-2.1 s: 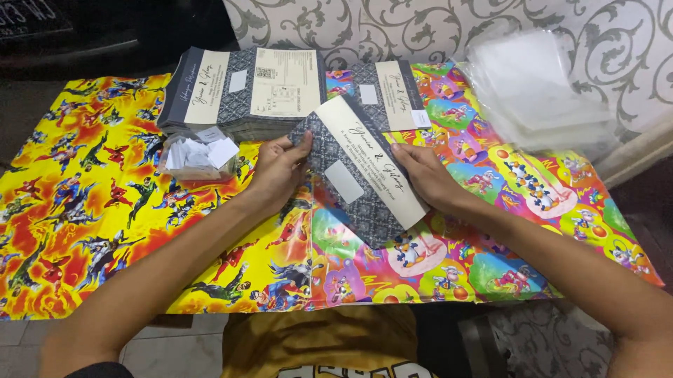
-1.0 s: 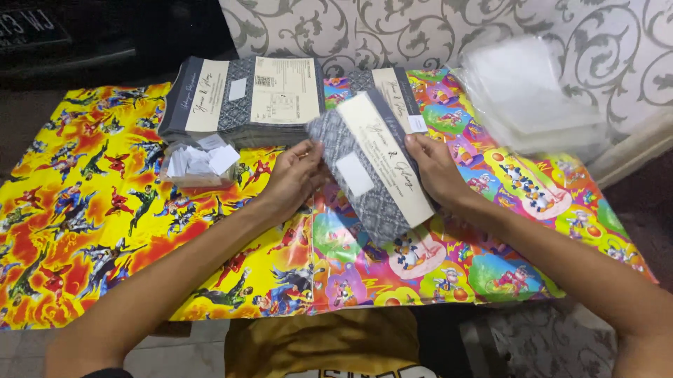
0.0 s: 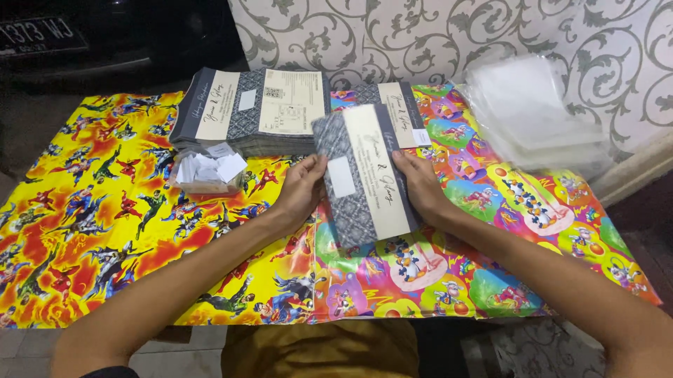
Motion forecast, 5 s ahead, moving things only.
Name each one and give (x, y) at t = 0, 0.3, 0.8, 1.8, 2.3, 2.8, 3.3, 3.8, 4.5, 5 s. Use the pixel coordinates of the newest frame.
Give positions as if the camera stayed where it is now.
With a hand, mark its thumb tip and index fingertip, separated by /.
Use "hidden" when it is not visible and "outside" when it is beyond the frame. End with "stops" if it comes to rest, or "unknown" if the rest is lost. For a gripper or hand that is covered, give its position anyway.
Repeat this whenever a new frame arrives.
folded navy and cream invitation card: (366, 174) (367, 185) (371, 189) (372, 182) (379, 166) (391, 154) (380, 161) (371, 187) (371, 192) (373, 201)
left hand: (327, 151)/(333, 165) (323, 159)/(318, 178) (318, 156)/(328, 161) (345, 173)/(339, 193) (355, 188)/(347, 205) (357, 194)/(348, 214) (348, 180)/(340, 195) (328, 157)/(338, 174) (323, 158)/(331, 169) (312, 151)/(325, 158)
right hand: (393, 146)/(389, 171) (393, 149)/(389, 170) (387, 146)/(385, 176) (391, 139)/(390, 170) (414, 130)/(402, 161) (432, 123)/(409, 148) (405, 130)/(393, 156) (388, 143)/(379, 173) (387, 148)/(382, 172) (382, 150)/(380, 178)

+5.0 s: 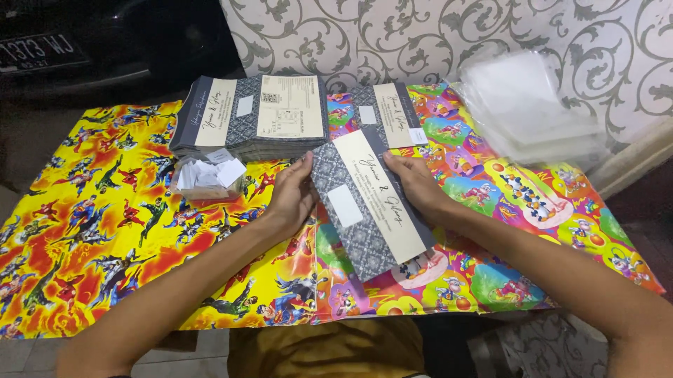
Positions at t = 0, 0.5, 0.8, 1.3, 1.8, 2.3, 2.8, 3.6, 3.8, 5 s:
folded navy and cream invitation card: (371, 202) (377, 185) (376, 183) (398, 226) stops
clear plastic sleeve: hidden hidden hidden hidden hidden hidden (379, 117) (374, 153) (375, 158) (349, 149)
left hand: (309, 155)/(323, 161) (340, 178)/(333, 169) (340, 179)/(329, 167) (308, 153)/(305, 163) (350, 204)/(353, 196) (350, 204)/(356, 192) (318, 173)/(303, 123) (340, 186)/(341, 182) (335, 186)/(337, 184) (300, 166)/(301, 164)
right hand: (378, 151)/(377, 178) (403, 136)/(397, 163) (398, 143)/(393, 149) (378, 175)/(390, 181) (464, 145)/(475, 112) (477, 119)/(477, 111) (386, 153)/(384, 157) (410, 135)/(400, 137) (416, 123)/(409, 119) (377, 179)/(396, 187)

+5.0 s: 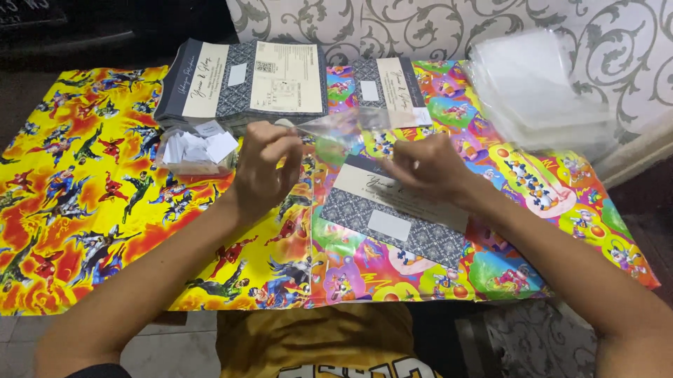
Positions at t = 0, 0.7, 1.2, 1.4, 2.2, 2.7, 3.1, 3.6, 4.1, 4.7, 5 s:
folded navy and cream invitation card: (396, 211) (397, 213) (415, 205) (432, 206) (469, 199) stops
clear plastic sleeve: (352, 126) (319, 97) (315, 119) (317, 121) (335, 137) (349, 137) (349, 138) (350, 129) stops
left hand: (299, 143)/(300, 141) (335, 162)/(339, 156) (322, 172)/(328, 133) (322, 166)/(332, 136) (348, 178)/(351, 168) (340, 180)/(338, 173) (338, 178)/(333, 173) (333, 174)/(333, 166) (333, 173)/(330, 170) (332, 173)/(336, 164) (327, 173)/(334, 164)
right hand: (380, 160)/(399, 170) (378, 173)/(387, 160) (380, 177)/(387, 154) (379, 177)/(385, 157) (368, 184)/(368, 169) (367, 183)/(370, 173) (377, 174)/(375, 167) (378, 173)/(381, 169) stops

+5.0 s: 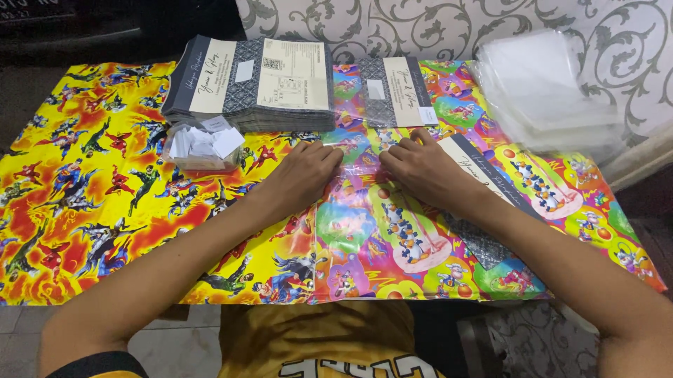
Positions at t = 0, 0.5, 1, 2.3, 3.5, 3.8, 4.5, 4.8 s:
clear plastic sleeve: (359, 128) (358, 126) (359, 126) (356, 116) (323, 118) (328, 117) (355, 132) (356, 128)
left hand: (333, 171)/(339, 163) (330, 170)/(340, 161) (331, 172)/(342, 158) (328, 158)/(326, 154) (332, 144)/(329, 143) (339, 161)/(332, 152) (345, 178)/(343, 152) (343, 184)/(343, 158)
right hand: (384, 174)/(387, 167) (384, 175)/(385, 165) (387, 176)/(383, 165) (389, 156)/(385, 144) (411, 163)/(417, 152) (403, 141)/(403, 136) (397, 170)/(399, 122) (401, 168)/(395, 128)

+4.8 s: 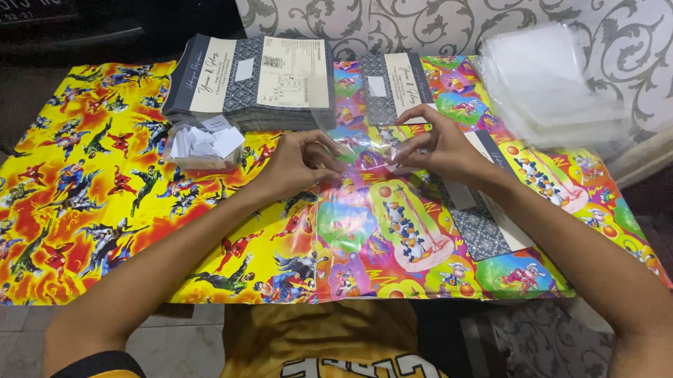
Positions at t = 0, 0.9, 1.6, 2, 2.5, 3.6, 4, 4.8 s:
folded navy and cream invitation card: (482, 193) (482, 193) (482, 193) (482, 193) (482, 193) (471, 190) (470, 183) (452, 162)
clear plastic sleeve: (355, 126) (360, 117) (364, 112) (357, 113) (359, 118) (344, 132) stops
left hand: (343, 183)/(342, 156) (347, 197)/(353, 174) (347, 204)/(353, 182) (351, 212)/(358, 180) (338, 199)/(329, 194) (320, 141)/(315, 151) (315, 136)/(299, 125) (347, 181)/(340, 169)
right hand: (401, 166)/(396, 126) (402, 177)/(388, 122) (395, 172)/(403, 109) (381, 170)/(391, 108) (388, 163)/(400, 110) (440, 153)/(479, 137) (445, 148)/(487, 118) (458, 104)/(454, 111)

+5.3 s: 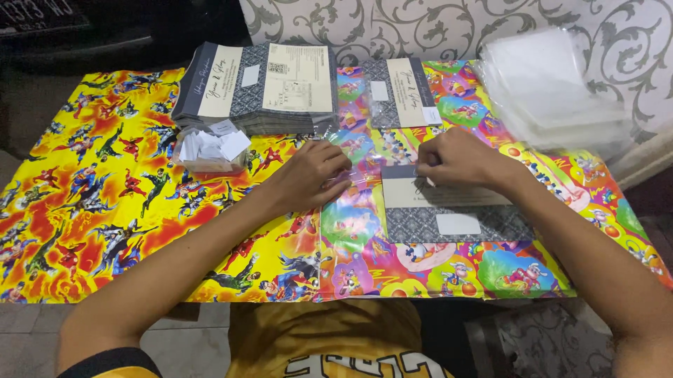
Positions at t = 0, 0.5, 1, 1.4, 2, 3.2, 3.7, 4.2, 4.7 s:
folded navy and cream invitation card: (454, 204) (450, 217) (442, 215) (444, 217) (440, 220) (418, 220) (415, 220) (414, 220) (409, 218)
left hand: (349, 182)/(347, 172) (347, 175)/(341, 177) (352, 185)/(350, 177) (350, 184)/(347, 179) (353, 179)/(342, 179) (355, 176)/(346, 175) (343, 183)/(345, 177) (339, 167)/(325, 169) (335, 177)/(327, 190)
right hand: (417, 167)/(430, 171) (416, 181)/(418, 180) (409, 186)/(411, 184) (408, 188)/(409, 182) (402, 187)/(400, 185) (412, 170)/(426, 178) (412, 166)/(426, 180) (408, 167)/(425, 180) (406, 163)/(424, 175)

